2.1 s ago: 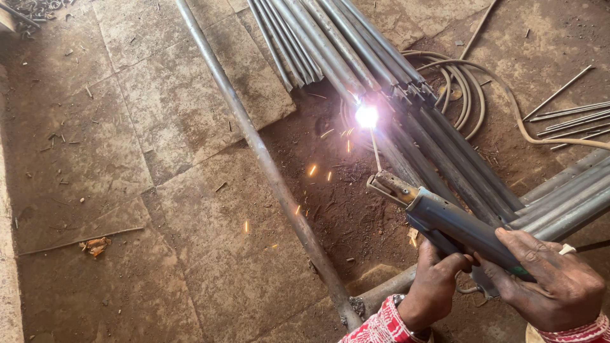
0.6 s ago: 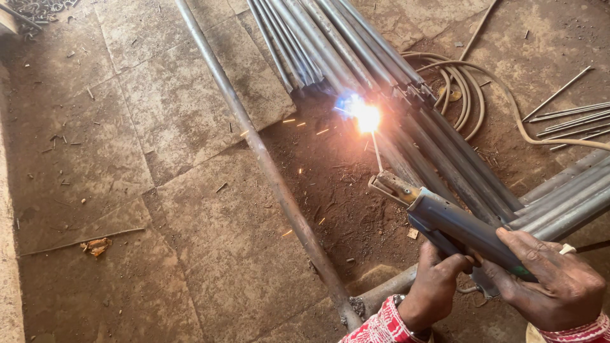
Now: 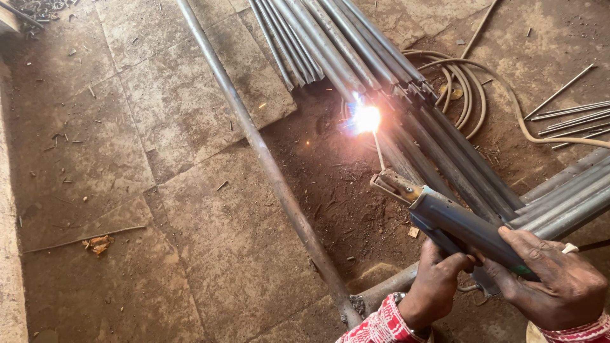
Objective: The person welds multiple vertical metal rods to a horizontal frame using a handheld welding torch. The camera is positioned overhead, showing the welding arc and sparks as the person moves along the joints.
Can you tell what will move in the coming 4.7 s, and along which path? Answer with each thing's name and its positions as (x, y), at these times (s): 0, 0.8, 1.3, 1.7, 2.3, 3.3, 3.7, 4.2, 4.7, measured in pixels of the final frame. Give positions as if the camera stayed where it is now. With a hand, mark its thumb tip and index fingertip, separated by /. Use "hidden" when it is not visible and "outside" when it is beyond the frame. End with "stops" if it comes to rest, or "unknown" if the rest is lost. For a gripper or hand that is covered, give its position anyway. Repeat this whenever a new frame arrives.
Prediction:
blue welding electrode holder: (457, 223) (459, 224) (460, 224) (463, 230) (598, 216) (568, 149) (586, 142) (557, 139) (539, 109)
left hand: (467, 257)/(477, 246) (468, 259)/(479, 251) (469, 259)/(478, 248) (475, 261)/(477, 238) outside/(597, 261) (524, 235)/(506, 220) (502, 214)/(483, 213) (442, 221)/(417, 213) (468, 232)/(443, 218)
right hand: (493, 267)/(488, 257) (494, 269)/(486, 257) (493, 267)/(489, 260) (504, 281)/(501, 263) (547, 296)/outside (609, 149)/(556, 157) outside/(559, 147) (581, 112)/(531, 142) (551, 100)/(522, 122)

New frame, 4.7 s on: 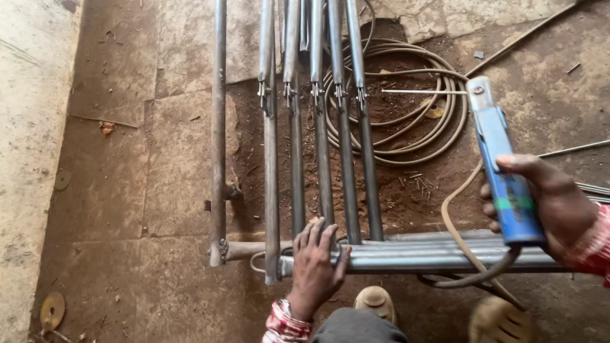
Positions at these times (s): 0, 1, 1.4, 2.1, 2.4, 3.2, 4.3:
blue welding electrode holder: (501, 164) (408, 158) (404, 157) (409, 161) (413, 159) (409, 158) (407, 161)
left hand: (348, 248)/(332, 225) (330, 223)/(301, 205) stops
right hand: (504, 160)/(488, 170) (394, 166)/(402, 155) (390, 166)/(404, 153) (396, 167)/(406, 155) (398, 165)/(403, 150) (394, 167)/(403, 153) (393, 171)/(408, 156)

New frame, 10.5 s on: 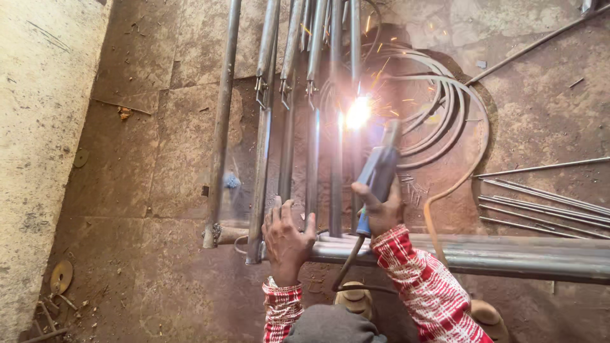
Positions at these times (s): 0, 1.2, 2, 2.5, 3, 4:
blue welding electrode holder: (378, 173) (353, 147) (355, 148) (362, 150) (359, 149) (354, 149)
right hand: (356, 185)/(382, 167) (332, 155)/(360, 142) (331, 156)/(360, 142) (354, 150)/(362, 148) (335, 160)/(369, 146) (330, 160)/(361, 142)

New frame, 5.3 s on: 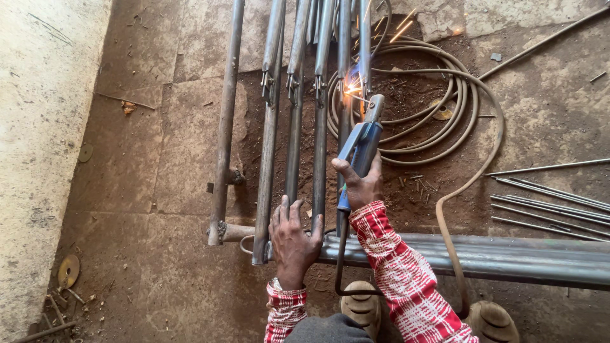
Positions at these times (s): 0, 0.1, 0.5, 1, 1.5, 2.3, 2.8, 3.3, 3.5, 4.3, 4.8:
right hand: (335, 163)/(376, 145) (335, 163)/(376, 145) (335, 165)/(377, 146) (334, 166)/(378, 146) (334, 167)/(374, 145) (332, 171)/(375, 147) (330, 172)/(372, 148) stops

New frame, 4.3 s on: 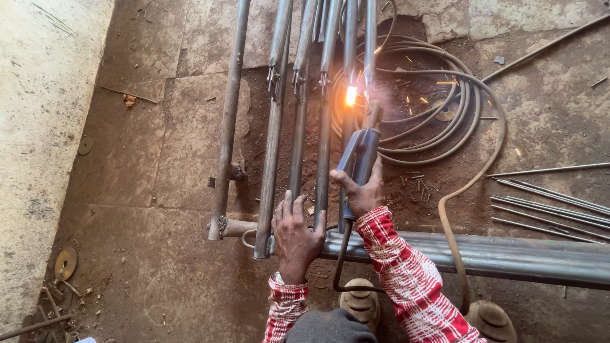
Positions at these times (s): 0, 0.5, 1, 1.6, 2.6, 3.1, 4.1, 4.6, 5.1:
blue welding electrode holder: (362, 156) (361, 158) (360, 159) (358, 152) (339, 147) (339, 150) (339, 152) (336, 153) (335, 155)
right hand: (333, 172)/(380, 150) (331, 174)/(377, 152) (330, 176)/(378, 153) (337, 168)/(361, 146) (311, 164)/(353, 142) (313, 167)/(354, 141) (312, 170)/(356, 148) (310, 173)/(353, 149) (306, 175)/(350, 148)

